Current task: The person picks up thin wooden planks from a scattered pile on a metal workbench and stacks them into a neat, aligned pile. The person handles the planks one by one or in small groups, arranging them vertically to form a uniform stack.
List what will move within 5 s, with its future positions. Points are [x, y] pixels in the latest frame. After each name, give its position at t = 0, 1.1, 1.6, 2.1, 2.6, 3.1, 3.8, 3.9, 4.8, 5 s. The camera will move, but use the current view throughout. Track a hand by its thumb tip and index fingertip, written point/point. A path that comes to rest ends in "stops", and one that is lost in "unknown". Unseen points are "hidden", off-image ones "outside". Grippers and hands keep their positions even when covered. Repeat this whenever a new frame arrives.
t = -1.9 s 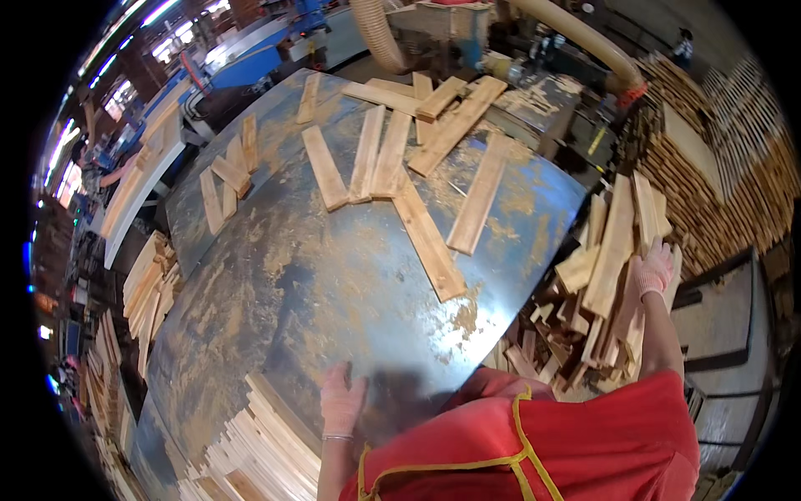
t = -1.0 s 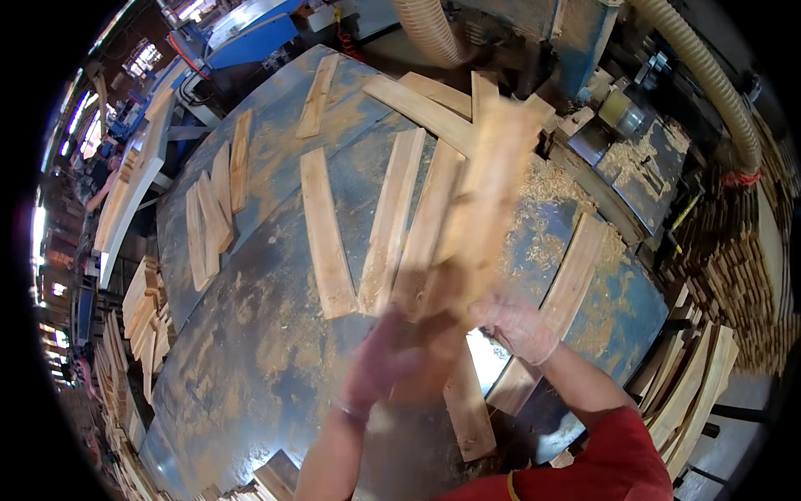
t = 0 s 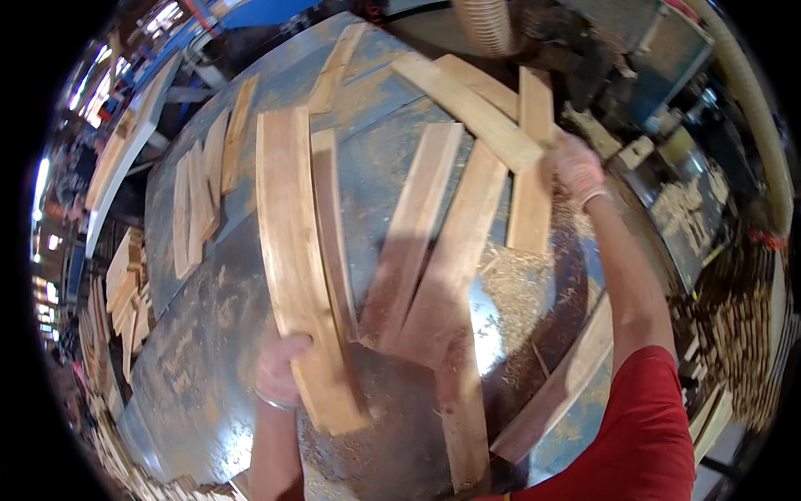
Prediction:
long knotty wooden plank: hidden [329, 454] outside hidden hidden hidden hidden hidden hidden hidden
wide pale wooden plank: [298, 269] [356, 428] outside hidden hidden hidden hidden hidden hidden hidden
pale wooden plank: [467, 110] [400, 350] outside hidden hidden hidden hidden hidden hidden hidden
pale wooden plank: [482, 86] [482, 86] [482, 86] [482, 86] [482, 86] [333, 333] outside outside hidden hidden
tan wooden plank: [533, 160] [533, 160] [533, 160] [533, 160] [533, 160] [533, 160] [533, 160] [533, 160] [533, 160] [445, 151]
light wooden plank: [332, 235] [332, 235] [332, 235] [383, 358] [349, 461] outside hidden hidden hidden hidden
light wooden plank: [411, 235] [411, 235] [411, 235] [405, 358] [357, 460] outside hidden hidden hidden hidden
light wooden plank: [453, 250] [453, 250] [453, 250] [431, 371] [364, 459] outside hidden hidden hidden hidden
knotted wooden plank: [463, 407] [463, 407] [463, 407] [463, 407] [463, 407] [463, 407] [477, 411] [491, 404] [290, 404] [295, 403]
smooth wooden plank: [563, 376] [563, 376] [563, 376] [563, 376] [563, 376] [563, 376] [563, 376] [563, 376] [506, 265] [459, 167]
left hand: [307, 343]/[321, 300] [376, 457]/[365, 435] outside outside outside/[368, 495] outside outside outside [333, 466]/[305, 464] [348, 461]/[297, 455]
right hand: [552, 149]/[556, 139] [419, 377]/[428, 356] outside/[345, 498] [405, 476]/[412, 449] [376, 464]/[379, 447] [344, 440]/[349, 390] [472, 452]/[493, 416] [501, 447]/[529, 403] [494, 301]/[530, 258] [433, 194]/[474, 164]

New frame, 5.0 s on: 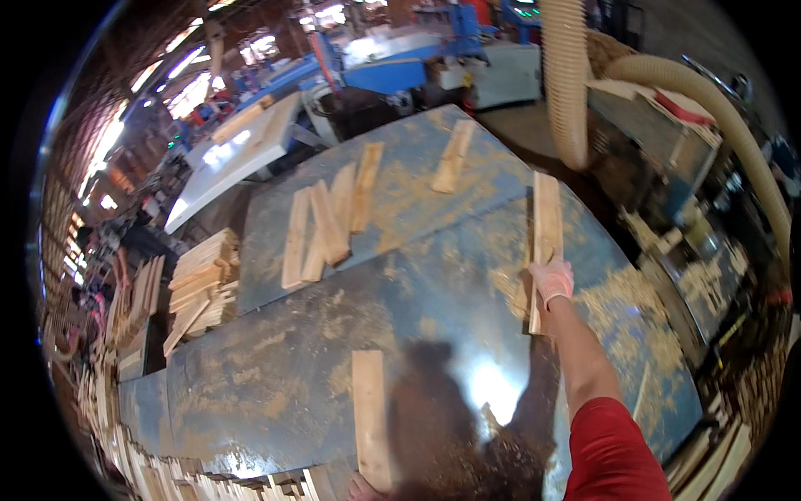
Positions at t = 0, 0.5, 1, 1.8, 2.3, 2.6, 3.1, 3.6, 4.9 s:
tan wooden plank: [542, 238] [535, 331] outside hidden hidden hidden hidden hidden hidden
knotted wooden plank: [370, 420] [370, 419] outside hidden hidden hidden hidden hidden hidden
smooth wooden plank: [549, 250] [547, 334] outside hidden hidden hidden hidden hidden hidden
left hand: [401, 482]/[353, 467] [393, 479]/[358, 465] outside outside outside outside outside outside outside
right hand: [529, 269]/[557, 251] [540, 377]/[544, 349] outside outside outside outside outside outside outside

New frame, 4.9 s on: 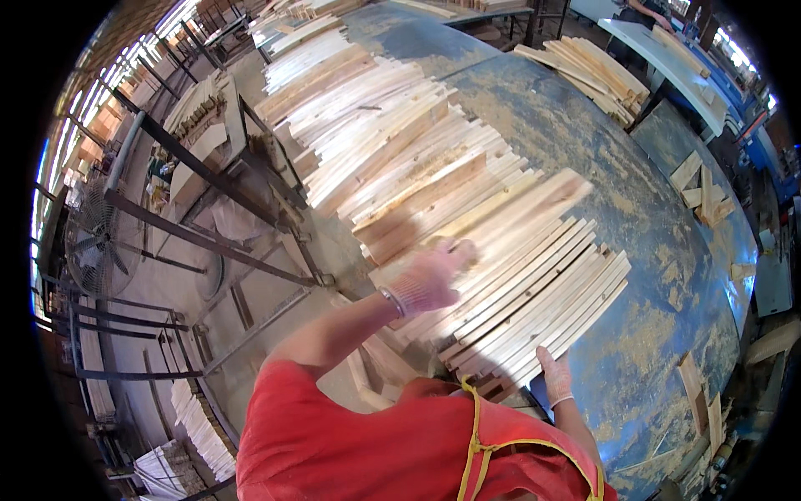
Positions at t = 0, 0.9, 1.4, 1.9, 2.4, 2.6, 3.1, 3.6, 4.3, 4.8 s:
pale thin wooden plank: [507, 232] [457, 138] [372, 152] [372, 152] hidden hidden hidden hidden hidden hidden
small bundle of wooden planks: [544, 307] [544, 307] [544, 307] [541, 316] [558, 325] [616, 299] [598, 326] [572, 334] [591, 328] [591, 328]
wide bundle of wooden planks: hidden hidden [476, 245] [476, 245] [476, 245] [476, 245] [476, 245] [476, 245] [507, 266] [514, 272]
yellow-brown wooden plank: hidden hidden hidden hidden hidden hidden [597, 308] [573, 311] stops
left hand: [457, 290]/[470, 247] [396, 210]/[381, 190] [330, 242]/[304, 219] [464, 356]/[459, 370] [574, 325]/[543, 300] [620, 314]/[599, 263] [573, 322]/[591, 291] [411, 270]/[398, 247] [440, 261]/[421, 261] [497, 248]/[485, 238]
right hand: [539, 348]/[555, 335] [541, 351]/[557, 337] [535, 345]/[547, 347] [566, 332]/[574, 328] [588, 325]/[590, 326] [641, 317]/[636, 312] [601, 360]/[609, 340] [612, 322]/[619, 312] [545, 286]/[551, 280] [547, 280]/[546, 287]

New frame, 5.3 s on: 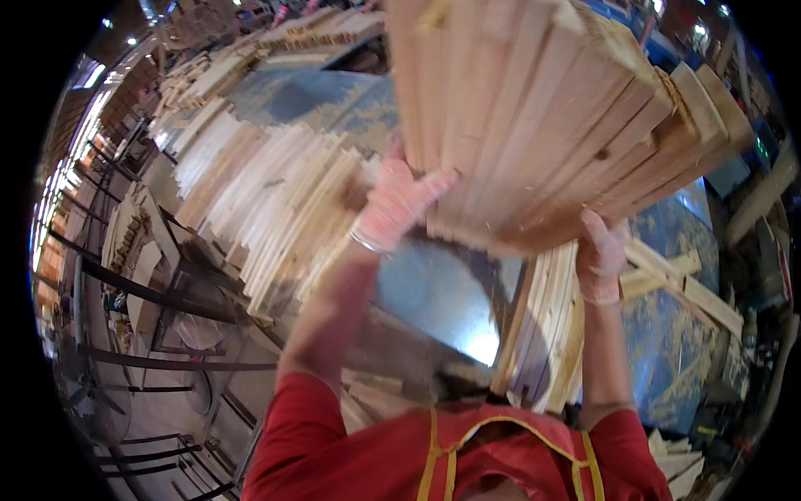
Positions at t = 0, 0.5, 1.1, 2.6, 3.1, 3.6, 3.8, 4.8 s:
small bundle of wooden planks: [544, 326] [544, 326] [561, 310] [547, 309] [502, 304] [506, 293] [513, 293] [510, 298]
wide bundle of wooden planks: [538, 125] [426, 275] [424, 273] [424, 273] [424, 273] [424, 273] [424, 273] hidden
yellow-brown wooden plank: [528, 299] [528, 299] [528, 299] [514, 266] [405, 326] [352, 223] [340, 252] [340, 252]
left hand: [455, 181]/[422, 132] [353, 264]/[366, 251] [388, 377]/[386, 344] [493, 355]/[483, 318] [422, 327]/[419, 320] [341, 263]/[330, 257] [349, 269]/[327, 245] [352, 369]/[358, 367]
right hand: [584, 218]/[596, 189] [469, 334]/[483, 301] [584, 314]/[590, 314] [535, 323]/[542, 295] [533, 328]/[525, 291] [522, 324]/[539, 314] [518, 324]/[537, 311] [518, 320]/[522, 304]

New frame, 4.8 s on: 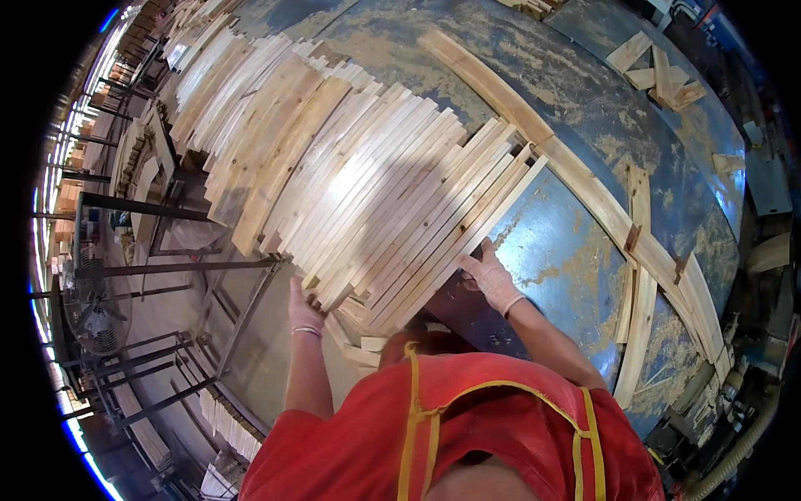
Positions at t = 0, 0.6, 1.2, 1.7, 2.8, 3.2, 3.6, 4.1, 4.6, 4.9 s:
small bundle of wooden planks: [457, 232] [486, 246] [474, 212] [448, 238] hidden hidden hidden hidden hidden hidden
broad wooden plank: [488, 88] [488, 88] [546, 104] [517, 280] [458, 247] [339, 119] [260, 128] [261, 141] hidden hidden
large bundle of wooden planks: hidden hidden hidden hidden [392, 208] [392, 208] [392, 208] [391, 217] [471, 221] [468, 216]
left hand: [292, 275]/[304, 273] [367, 290]/[350, 268] [428, 298]/[439, 273] [399, 306]/[395, 285] [428, 304]/[437, 265] [298, 233]/[302, 208] [237, 191]/[233, 179] [283, 254]/[300, 253] [387, 299]/[386, 280] [420, 304]/[408, 274]
right hand: [459, 259]/[479, 241] [560, 157]/[572, 141] [584, 169]/[589, 138] [484, 308]/[489, 299] [460, 278]/[469, 267] [452, 263]/[476, 242] [462, 264]/[481, 253] [443, 263]/[482, 255] [536, 241]/[545, 233] [536, 243]/[549, 237]

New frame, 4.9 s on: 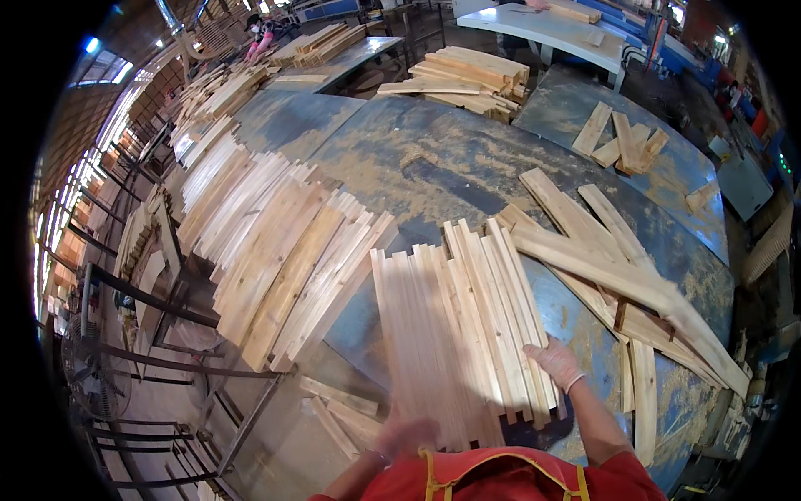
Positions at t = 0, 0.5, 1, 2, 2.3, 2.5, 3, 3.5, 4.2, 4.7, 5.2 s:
large bundle of wooden planks: [463, 332] [519, 258] [463, 169] [374, 143] [376, 143] [374, 130] [375, 121] stops
broad pale wooden plank: hidden [505, 187] [505, 187] [505, 187] [505, 187] [505, 187] [518, 201] [499, 227] [410, 287] [409, 323] [358, 284]
broad tan wooden plank: hidden hidden hidden hidden hidden hidden [464, 249] [473, 230] [461, 248] [430, 327] [373, 291]
left hand: [426, 416]/[412, 389] [476, 308]/[451, 280] [409, 166]/[415, 163] [324, 155]/[317, 150] [327, 152]/[317, 148] [330, 136]/[323, 129] [404, 184]/[415, 157] [465, 300]/[453, 262] [377, 377]/[387, 341] [357, 376]/[367, 360] [357, 357]/[354, 323]
right hand: [528, 346]/[541, 336] [579, 270]/[576, 267] [492, 190]/[503, 194] [399, 162]/[412, 162] [389, 174]/[405, 169] [380, 159]/[392, 157] [504, 218]/[499, 188] [537, 264]/[557, 225] [487, 310]/[506, 278] [395, 352]/[434, 335] [417, 317]/[426, 286]

